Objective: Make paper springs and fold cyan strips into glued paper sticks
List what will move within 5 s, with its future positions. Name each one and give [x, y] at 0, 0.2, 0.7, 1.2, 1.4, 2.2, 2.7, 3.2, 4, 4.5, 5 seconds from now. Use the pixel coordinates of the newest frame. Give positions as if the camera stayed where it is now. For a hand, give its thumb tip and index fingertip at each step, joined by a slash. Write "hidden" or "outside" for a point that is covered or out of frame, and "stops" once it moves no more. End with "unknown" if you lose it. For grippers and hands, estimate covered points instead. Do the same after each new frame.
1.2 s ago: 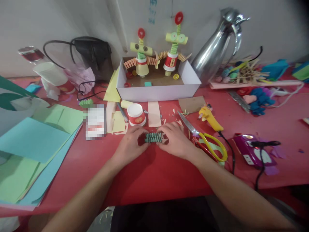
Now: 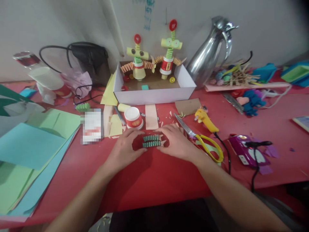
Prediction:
peach paper strip: [152, 117] [152, 117] [152, 117] [150, 109] [159, 97] [67, 125] [55, 126] hidden hidden hidden [17, 142]
black marker pen: hidden hidden hidden [149, 120] [149, 120] [149, 120] [150, 119] [151, 111] [154, 112] stops
left hand: [144, 147]/[145, 134] [146, 145]/[147, 137] [118, 128]/[121, 133] [116, 128]/[116, 124] [118, 128]/[117, 123] [90, 127]/[92, 124] [78, 128]/[71, 131] unknown
right hand: [159, 146]/[156, 134] [159, 145]/[157, 137] [154, 134]/[153, 134] [159, 117]/[157, 110] [171, 105]/[170, 98] [163, 136]/[153, 131] [154, 130]/[155, 119] [159, 113]/[159, 113] [158, 129]/[161, 131] [159, 130]/[157, 124] [160, 131]/[162, 133]

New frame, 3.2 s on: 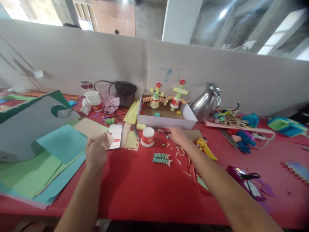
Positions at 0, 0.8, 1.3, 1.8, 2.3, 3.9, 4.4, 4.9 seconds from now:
peach paper strip: hidden hidden hidden [65, 136] [96, 135] [149, 185] outside [211, 198]
right hand: [169, 135]/[169, 136] [170, 146]/[170, 149] [170, 147]/[169, 143] [172, 146]/[173, 149] [170, 190]/[165, 176] unknown

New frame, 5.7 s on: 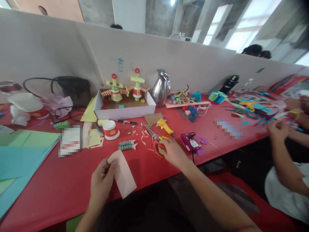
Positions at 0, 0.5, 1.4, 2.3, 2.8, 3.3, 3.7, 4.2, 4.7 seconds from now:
dark green paper spring with peach tip: [126, 148] [126, 148] [126, 148] [126, 148] [127, 144] [127, 136] stops
dark green paper spring with peach tip: [126, 143] [126, 143] [126, 143] [126, 143] [128, 140] [132, 130] stops
peach paper strip: [123, 173] [117, 176] [113, 173] [96, 186] [98, 180] [103, 178] [101, 175] [99, 174] [98, 170]
yellow-handled scissors: [158, 137] [162, 140] [166, 143] stops
red-handled scissors: [158, 148] [165, 144] [162, 153] stops
left hand: [118, 161]/[117, 161] [113, 163]/[112, 162] [108, 165]/[105, 164] [82, 176]/[85, 177] [87, 171]/[90, 173] [91, 169]/[93, 173] [60, 170]/[66, 172] [58, 136]/[52, 134] [57, 129]/[62, 128]
right hand: [163, 148]/[160, 143] [162, 144]/[159, 136] [127, 169]/[126, 166] [130, 163]/[131, 165] [131, 144]/[126, 135] [105, 170]/[107, 169] [108, 165]/[111, 166] [107, 164]/[112, 166] [108, 160]/[112, 164]

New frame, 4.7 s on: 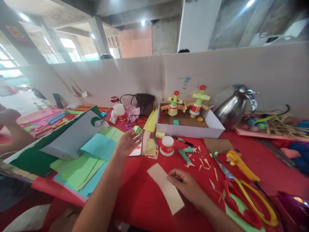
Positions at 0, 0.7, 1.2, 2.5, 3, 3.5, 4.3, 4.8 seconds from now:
peach paper strip: [166, 188] [154, 178] stops
light green paper spring: [138, 130] [177, 150] [177, 153] [179, 151] [180, 151] [176, 149] [172, 158] [174, 159]
left hand: [135, 131]/[137, 130] [174, 155]/[174, 144] [175, 156]/[175, 144] [179, 156]/[178, 145] [180, 157]/[180, 146] [179, 154]/[176, 143] [172, 161]/[172, 154] [173, 162]/[173, 156]
right hand: [167, 176]/[169, 181] [176, 156]/[178, 144] [176, 156]/[176, 148] [179, 155]/[179, 147] [180, 155]/[180, 148] [179, 155]/[178, 148] [173, 160]/[171, 154] [182, 158]/[182, 155]

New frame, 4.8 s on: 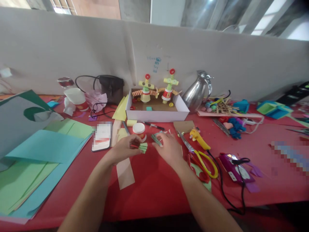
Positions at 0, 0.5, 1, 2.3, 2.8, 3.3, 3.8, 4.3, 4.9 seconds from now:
peach paper strip: [125, 171] [125, 171] [125, 171] [125, 171] [125, 171] [125, 171] [125, 163] [125, 167] [110, 163]
light green paper spring: [143, 148] [148, 151] [153, 143] hidden [147, 125] stops
cyan paper sheet: [46, 147] [46, 147] [46, 147] [46, 147] [32, 152] [152, 205] [171, 193] [174, 200] [185, 203]
left hand: [143, 151]/[143, 144] [146, 155]/[149, 142] [130, 138]/[131, 136] [98, 137]/[98, 133] [44, 157]/[15, 149] [139, 227]/[138, 194] [131, 179]/[127, 161] [131, 180]/[117, 168] [110, 182]/[115, 168]
right hand: [152, 145]/[153, 141] [158, 143]/[153, 139] [153, 147]/[147, 141] [125, 185]/[120, 190] [124, 184]/[121, 176] [162, 208]/[155, 192] [181, 200]/[179, 183] [181, 197]/[179, 182] [192, 201]/[187, 183]

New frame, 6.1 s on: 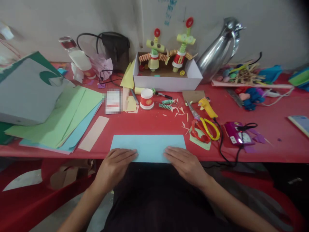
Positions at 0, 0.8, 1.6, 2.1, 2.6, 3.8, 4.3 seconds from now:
cyan paper sheet: [149, 148] [148, 141] [147, 140] [149, 140] [148, 140] [149, 149] [106, 106]
yellow-handled scissors: [205, 123] [205, 123] [205, 123] [205, 123] [205, 123] [205, 123] [199, 120]
left hand: [127, 160]/[139, 155] [125, 139]/[123, 138] [124, 139]/[128, 129] [139, 154]/[150, 143] [123, 157]/[125, 143] [146, 162]/[144, 158] [124, 120]/[116, 110]
right hand: [173, 160]/[162, 156] [170, 140]/[172, 138] [171, 138]/[170, 129] [159, 157]/[156, 142] [174, 162]/[177, 141] [184, 124]/[184, 128] [201, 130]/[199, 120]

